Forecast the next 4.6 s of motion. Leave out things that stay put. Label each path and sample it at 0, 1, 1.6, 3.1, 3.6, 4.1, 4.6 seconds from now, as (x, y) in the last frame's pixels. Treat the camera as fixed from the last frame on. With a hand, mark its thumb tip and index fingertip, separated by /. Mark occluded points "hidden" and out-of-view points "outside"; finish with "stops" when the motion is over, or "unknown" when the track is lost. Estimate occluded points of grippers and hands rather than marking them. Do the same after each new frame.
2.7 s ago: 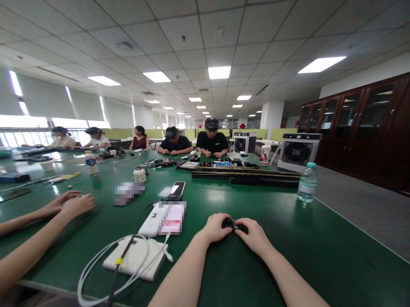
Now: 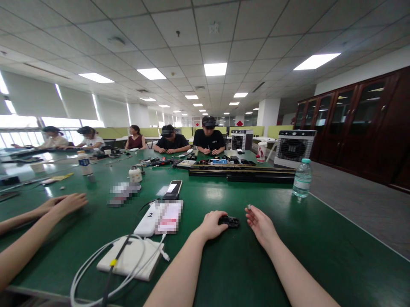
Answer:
small silver metal piece: (249, 206) hidden hidden (230, 223) stops
right hand: (250, 206)/(247, 207) (233, 227)/(229, 222) (232, 226)/(228, 222) (234, 227)/(230, 217) (235, 227)/(230, 218) (234, 227)/(230, 218) (232, 227)/(229, 223)

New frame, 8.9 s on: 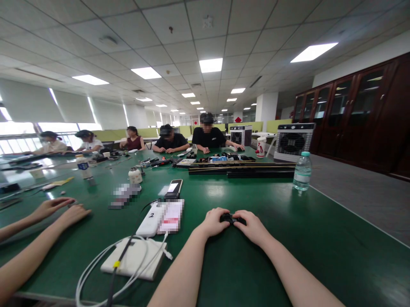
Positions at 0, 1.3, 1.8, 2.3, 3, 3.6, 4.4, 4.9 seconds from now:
small silver metal piece: hidden (249, 203) (249, 202) (249, 203) (247, 203) (253, 202) (237, 207) (231, 220)
left hand: (228, 224)/(230, 213) (228, 222)/(228, 211) (200, 198)/(196, 193) (212, 196)/(206, 189) (228, 222)/(229, 214) (225, 228)/(231, 215) (226, 227)/(230, 213) (228, 225)/(231, 213)
right hand: (235, 222)/(231, 218) (250, 202)/(249, 201) (249, 203)/(249, 201) (249, 202)/(249, 201) (249, 202)/(249, 201) (253, 202)/(253, 202) (238, 211)/(236, 206) (233, 224)/(229, 220)

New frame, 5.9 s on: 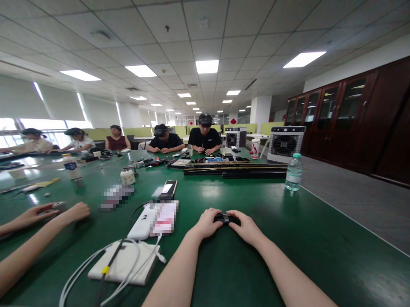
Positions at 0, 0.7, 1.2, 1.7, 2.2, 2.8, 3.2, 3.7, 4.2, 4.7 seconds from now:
small silver metal piece: (227, 220) (227, 220) (225, 220) (225, 220) hidden hidden hidden hidden (234, 206) (241, 203)
right hand: (231, 224)/(225, 214) (230, 224)/(225, 214) (230, 223)/(225, 216) (230, 221)/(225, 216) (228, 222)/(224, 217) (227, 223)/(224, 219) (227, 224)/(224, 219) (228, 220)/(225, 215) (235, 209)/(234, 205) (242, 204)/(241, 201)

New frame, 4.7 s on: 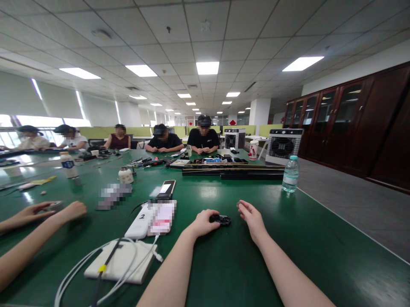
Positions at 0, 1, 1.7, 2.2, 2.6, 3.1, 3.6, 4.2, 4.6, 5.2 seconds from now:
small silver metal piece: (238, 204) (239, 205) (230, 214) (223, 221) (223, 221) (223, 220) (223, 220) hidden hidden (223, 221)
right hand: (239, 204)/(238, 201) (239, 204)/(239, 203) (225, 222)/(221, 219) (225, 224)/(221, 221) (226, 225)/(222, 217) (227, 223)/(223, 216) (228, 223)/(223, 216) (224, 224)/(221, 221) stops

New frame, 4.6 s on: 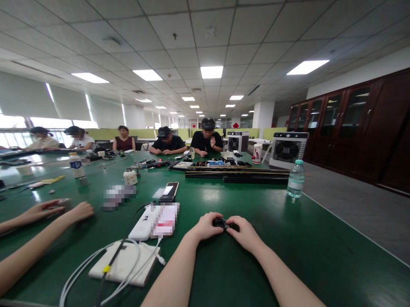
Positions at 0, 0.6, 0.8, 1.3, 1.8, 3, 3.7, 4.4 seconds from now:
small silver metal piece: hidden (226, 225) (227, 225) (226, 225) (226, 225) (242, 210) (244, 211) (235, 210)
right hand: (228, 229)/(225, 224) (229, 230)/(224, 224) (228, 229)/(225, 225) (228, 229)/(225, 224) (228, 229)/(225, 225) (242, 209)/(242, 208) (245, 208)/(244, 209) (234, 213)/(234, 208)

